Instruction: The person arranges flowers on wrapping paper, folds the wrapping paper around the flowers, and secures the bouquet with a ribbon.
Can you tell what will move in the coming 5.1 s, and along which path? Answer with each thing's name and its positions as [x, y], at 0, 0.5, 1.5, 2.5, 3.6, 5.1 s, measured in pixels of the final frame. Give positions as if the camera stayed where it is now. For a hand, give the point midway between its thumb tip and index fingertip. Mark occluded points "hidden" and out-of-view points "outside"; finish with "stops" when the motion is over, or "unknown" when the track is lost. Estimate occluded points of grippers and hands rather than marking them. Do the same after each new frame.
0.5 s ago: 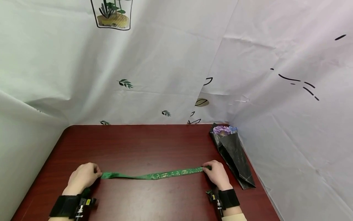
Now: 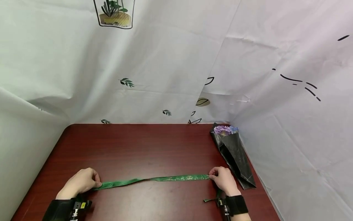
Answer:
flower bouquet wrapped in black paper: [233, 153] [233, 153] [232, 153] [230, 151] [191, 141] [174, 142]
left hand: [99, 187] [101, 168] [104, 163] [130, 156] [182, 136] [165, 135]
right hand: [211, 178] [256, 163] [251, 172] [234, 166] [180, 157] [170, 166]

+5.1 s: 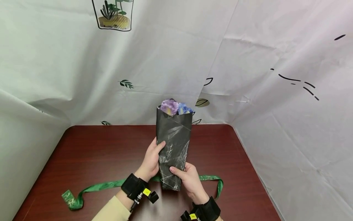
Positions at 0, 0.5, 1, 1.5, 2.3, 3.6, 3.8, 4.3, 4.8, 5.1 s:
green ribbon: [155, 179] [155, 179] [155, 179] [155, 179] [155, 179] [155, 179] [155, 179] [129, 183] [173, 183] [173, 182]
flower bouquet wrapped in black paper: [173, 142] [166, 148] [164, 150] [162, 152] [162, 160] [160, 164] stops
left hand: [165, 136] [159, 132] [152, 130] [151, 131] [150, 157] [158, 174] stops
right hand: [170, 167] [165, 174] [162, 178] [162, 177] [160, 178] [165, 178] [165, 179] [174, 185] [180, 185] [182, 182]

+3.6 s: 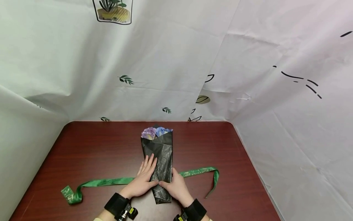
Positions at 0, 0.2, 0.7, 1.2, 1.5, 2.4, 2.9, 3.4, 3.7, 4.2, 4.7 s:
green ribbon: [131, 180] [131, 180] [129, 180] [173, 180] [173, 180] [143, 179] [144, 179] [144, 178] [143, 177] [159, 162] [161, 162]
left hand: [158, 171] [157, 172] [156, 173] [156, 173] [155, 172] [122, 183] [121, 175] [115, 158] [123, 152] [156, 148] [161, 153]
right hand: [164, 175] [165, 176] [174, 182] [180, 182] [182, 179] [185, 177] [186, 173] [193, 165] [184, 163] [154, 177] [155, 174]

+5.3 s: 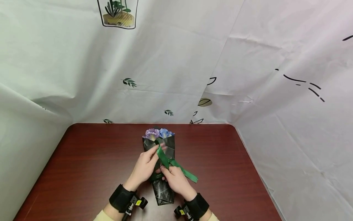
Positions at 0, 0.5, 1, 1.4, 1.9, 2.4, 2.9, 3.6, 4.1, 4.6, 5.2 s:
green ribbon: [165, 163] [167, 162] [164, 165] [165, 166] [168, 169] [168, 168] [166, 171] [168, 169] [167, 170] stops
left hand: [164, 151] [164, 173] [166, 173] [167, 174] [168, 176] [164, 174] [167, 173] [165, 173] [166, 172] [166, 172] [168, 177]
right hand: [159, 172] [162, 175] [163, 168] [164, 165] [169, 162] [170, 166] [167, 173] [172, 171] [169, 173] [171, 176] [166, 177]

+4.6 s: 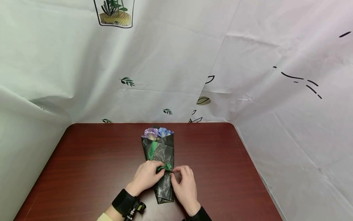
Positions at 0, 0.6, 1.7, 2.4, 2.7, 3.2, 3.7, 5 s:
green ribbon: [166, 168] [164, 169] [159, 175] [160, 175] stops
flower bouquet wrapped in black paper: [160, 161] [160, 161] [160, 161] [160, 161] [160, 161] [151, 158] [150, 156] [167, 156]
left hand: [165, 171] [167, 176] [147, 177] [154, 179] [147, 179] [139, 180] [133, 178] [151, 172]
right hand: [170, 175] [165, 176] [182, 173] [170, 179] [175, 180] [185, 180] [191, 180] [168, 186]

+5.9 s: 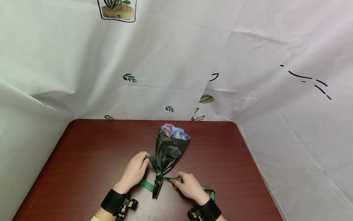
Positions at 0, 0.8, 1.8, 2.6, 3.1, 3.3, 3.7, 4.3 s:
green ribbon: [159, 176] [161, 174] [162, 175] [165, 176] stops
left hand: [150, 161] [163, 160] [162, 165] [161, 171] [163, 174] stops
right hand: [173, 185] [172, 185] [173, 187] [189, 175] [169, 155] [157, 153] [152, 150] [142, 138]

